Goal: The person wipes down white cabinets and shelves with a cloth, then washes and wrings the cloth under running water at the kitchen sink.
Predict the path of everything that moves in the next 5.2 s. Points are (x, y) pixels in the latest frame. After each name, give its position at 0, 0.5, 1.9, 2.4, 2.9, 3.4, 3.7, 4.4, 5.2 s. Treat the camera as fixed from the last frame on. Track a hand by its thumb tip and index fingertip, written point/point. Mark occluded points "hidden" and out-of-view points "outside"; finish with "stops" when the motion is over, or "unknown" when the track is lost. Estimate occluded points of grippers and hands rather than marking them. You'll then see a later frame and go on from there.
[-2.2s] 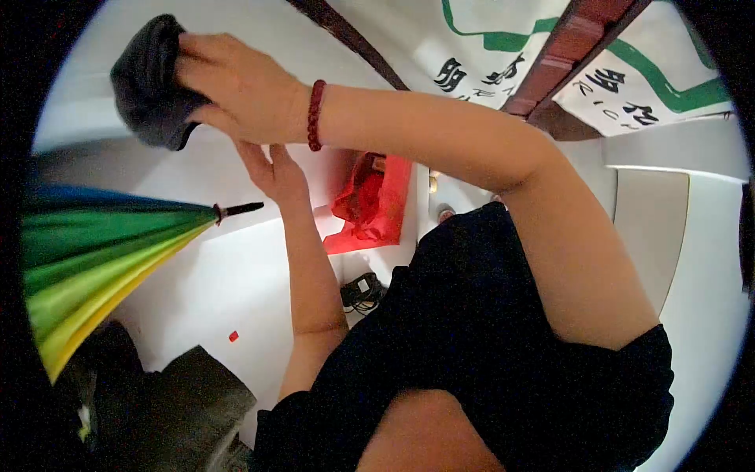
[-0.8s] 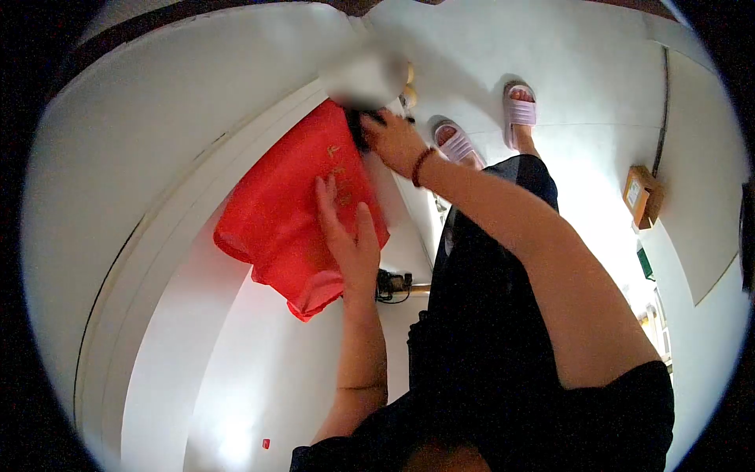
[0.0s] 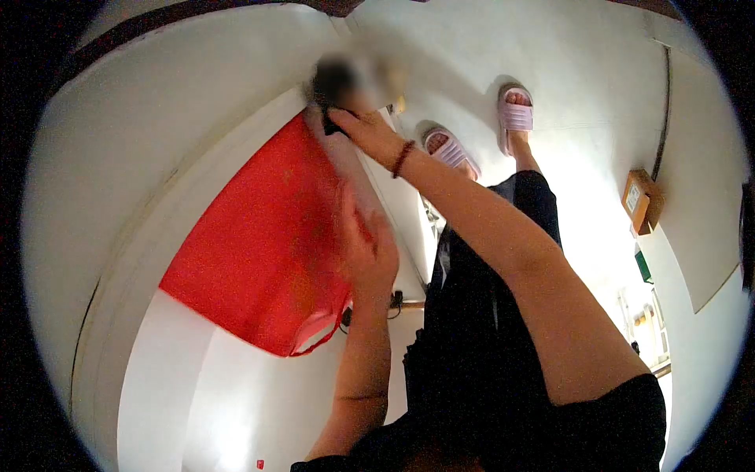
gray and yellow cleaning cloth: (333, 94) (384, 130) (352, 106) (378, 201) (419, 251) (421, 238) (431, 290) (439, 279) (429, 291)
left hand: (377, 215)/(339, 184) (370, 132)/(343, 112) (362, 145)/(337, 121) (457, 298)/(447, 283) (500, 322)/(493, 309) (520, 293)/(515, 278) (526, 284)/(520, 266) (516, 247)/(505, 233) (503, 250)/(489, 240)
right hand: (331, 116)/(332, 100) (377, 141)/(376, 135) (349, 118)/(342, 106) (354, 182)/(348, 175) (391, 251)/(388, 227) (391, 242)/(401, 233) (432, 289)/(434, 287) (442, 275)/(442, 275) (428, 291)/(424, 291)

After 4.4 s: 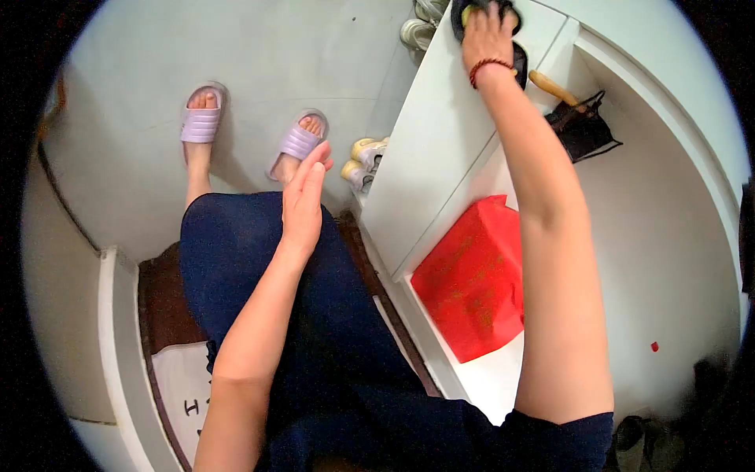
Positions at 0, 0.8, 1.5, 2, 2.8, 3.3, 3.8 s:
gray and yellow cleaning cloth: (486, 24) (510, 78) (525, 42) (484, 13) (396, 187) (394, 184) (471, 42)
left hand: (319, 164)/(325, 146) (344, 158)/(357, 143) (406, 197)/(402, 169) (445, 211)/(437, 178) (436, 244)/(443, 212) (436, 246)/(446, 204) (440, 238)/(440, 190)
right hand: (475, 29)/(474, 13) (508, 101)/(513, 89) (527, 62)/(528, 56) (466, 35)/(474, 7) (394, 200)/(395, 195) (399, 196)/(399, 188) (469, 62)/(469, 37)

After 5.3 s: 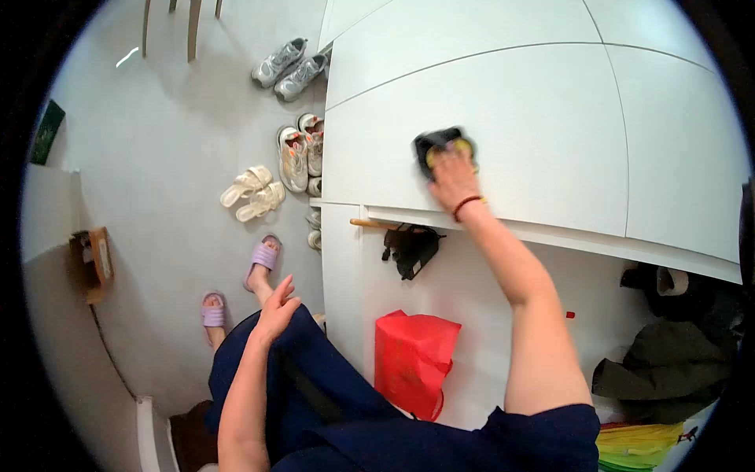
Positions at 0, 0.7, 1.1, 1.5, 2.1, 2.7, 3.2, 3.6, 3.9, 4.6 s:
gray and yellow cleaning cloth: (444, 151) (390, 164) (426, 158) (537, 138) (542, 104) (551, 176) (607, 115) (536, 181) (499, 103) outside
left hand: (296, 301)/(289, 277) (300, 228)/(291, 207) (429, 130)/(411, 127) (543, 128)/(533, 104) (546, 89)/(542, 69) (543, 176)/(553, 163) (605, 122)/(620, 105) (539, 190)/(561, 182) (503, 85)/(491, 79) outside
right hand: (434, 179)/(439, 156) (391, 175)/(392, 173) (445, 147)/(429, 153) (593, 183)/(594, 167) (622, 204)/(617, 191) (615, 208)/(611, 195) (615, 218)/(612, 205) (629, 226)/(611, 238) (631, 226)/(616, 234) outside

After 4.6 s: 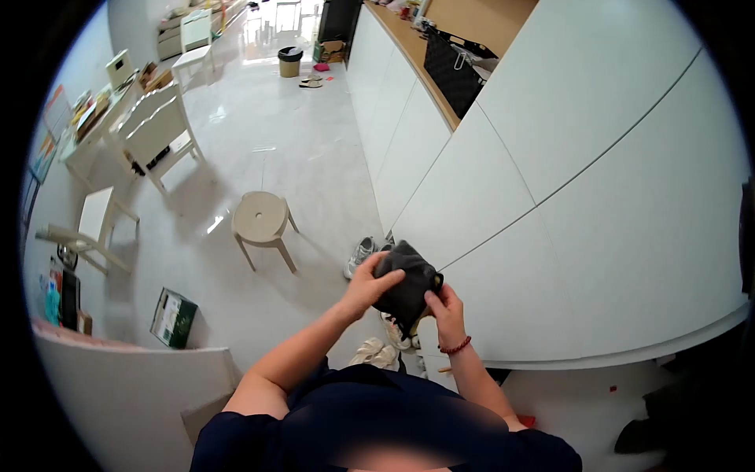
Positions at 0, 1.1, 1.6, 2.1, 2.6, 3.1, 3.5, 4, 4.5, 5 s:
gray and yellow cleaning cloth: (407, 283) (399, 177) (408, 153) (403, 97) (411, 142) (295, 56) (241, 77) (173, 91) (112, 153) (48, 225)
left hand: (400, 273)/(398, 256) (388, 131)/(394, 139) (365, 124)/(369, 132) (326, 111)/(329, 119) (310, 93)/(314, 99) (279, 75)/(283, 80) (228, 75)/(236, 72) (171, 96)/(170, 101) (115, 177)/(114, 176) (53, 232)/(54, 239)
right hand: (428, 292)/(426, 287) (427, 178)/(399, 178) (425, 149)/(421, 146) (418, 96)/(416, 98) (419, 127)/(418, 134) (313, 47)/(303, 48) (252, 67)/(248, 77) (178, 79)/(159, 85) (102, 133)/(99, 140) (48, 194)/(50, 202)

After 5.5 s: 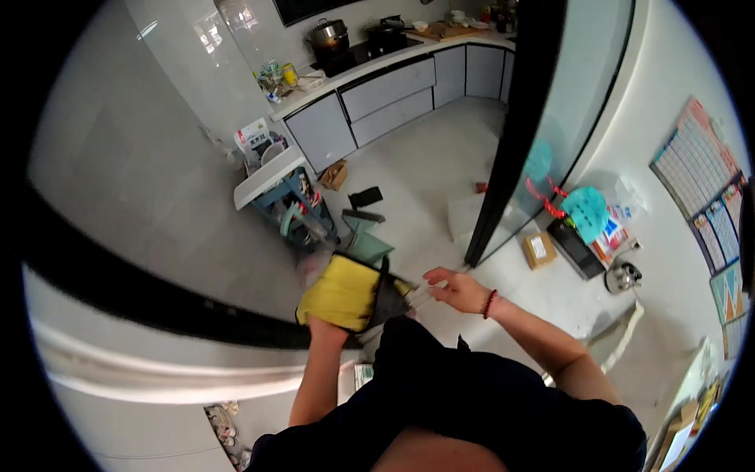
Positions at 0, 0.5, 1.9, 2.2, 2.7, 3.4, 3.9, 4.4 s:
gray and yellow cleaning cloth: (352, 295) (380, 105) (489, 13) (516, 17) (534, 29) (538, 44) (541, 47) (539, 51)
left hand: (317, 285)/(336, 272) (364, 96)/(377, 96) (485, 5)/(489, 7) (515, 11)/(519, 13) (533, 25)/(538, 27) (529, 44)/(533, 49) (539, 49)/(544, 52) (535, 51)/(539, 53)
right hand: (431, 292)/(428, 277) (431, 176)/(436, 179) (516, 56)/(519, 59) (540, 39)/(546, 40) (550, 43)/(555, 43) (544, 38)/(545, 40) (537, 43)/(540, 44) (540, 46)/(541, 49)

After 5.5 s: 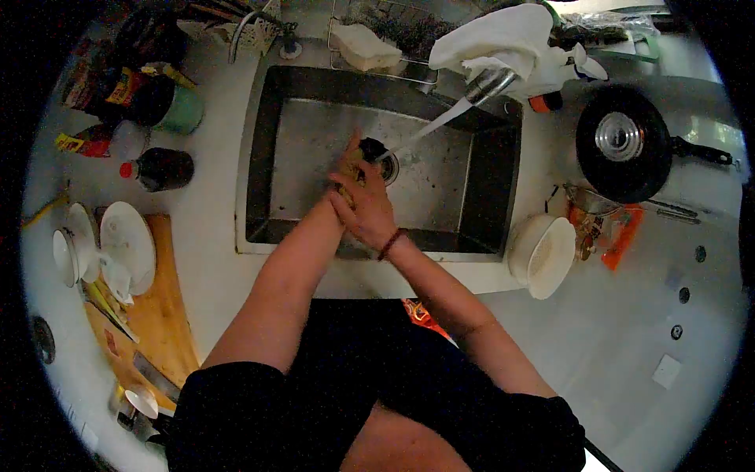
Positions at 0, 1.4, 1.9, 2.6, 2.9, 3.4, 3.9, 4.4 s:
gray and yellow cleaning cloth: (363, 160) (369, 164) (386, 162) (380, 144) (359, 152) (366, 151) (372, 151) (373, 135)
left hand: (360, 136)/(379, 142) (371, 134)/(388, 134) (373, 137)/(395, 141) (330, 130)/(362, 135) (358, 130)/(381, 142) (362, 132)/(383, 138) (362, 132)/(379, 136) (359, 110)/(366, 114)
right hand: (347, 184)/(353, 172) (360, 155)/(373, 140) (382, 136)/(390, 130) (425, 129)/(407, 126) (345, 191)/(355, 179) (367, 152)/(371, 145) (347, 171)/(354, 159) (398, 143)/(400, 127)

